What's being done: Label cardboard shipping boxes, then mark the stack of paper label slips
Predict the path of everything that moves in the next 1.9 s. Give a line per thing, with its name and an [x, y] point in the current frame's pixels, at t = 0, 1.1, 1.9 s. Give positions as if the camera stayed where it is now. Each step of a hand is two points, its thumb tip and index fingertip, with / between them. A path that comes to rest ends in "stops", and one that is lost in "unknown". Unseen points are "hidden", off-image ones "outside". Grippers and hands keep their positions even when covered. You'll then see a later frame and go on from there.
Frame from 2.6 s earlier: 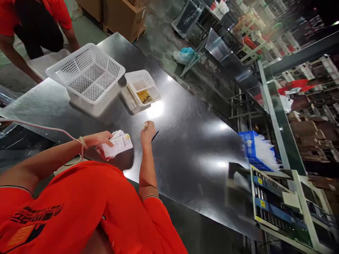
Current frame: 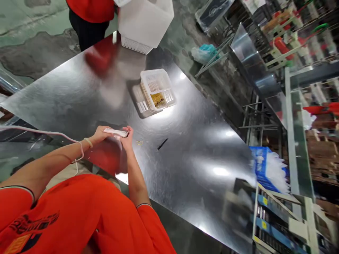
stack of white paper label slips: [116, 132] [119, 140] [120, 139]
black pen: [163, 144] [150, 144] [129, 152]
left hand: [116, 135]/[113, 133] [121, 152]/[121, 146] [110, 147]/[116, 148]
right hand: [115, 135]/[124, 128] [148, 144]/[150, 140] [138, 150]/[124, 151]

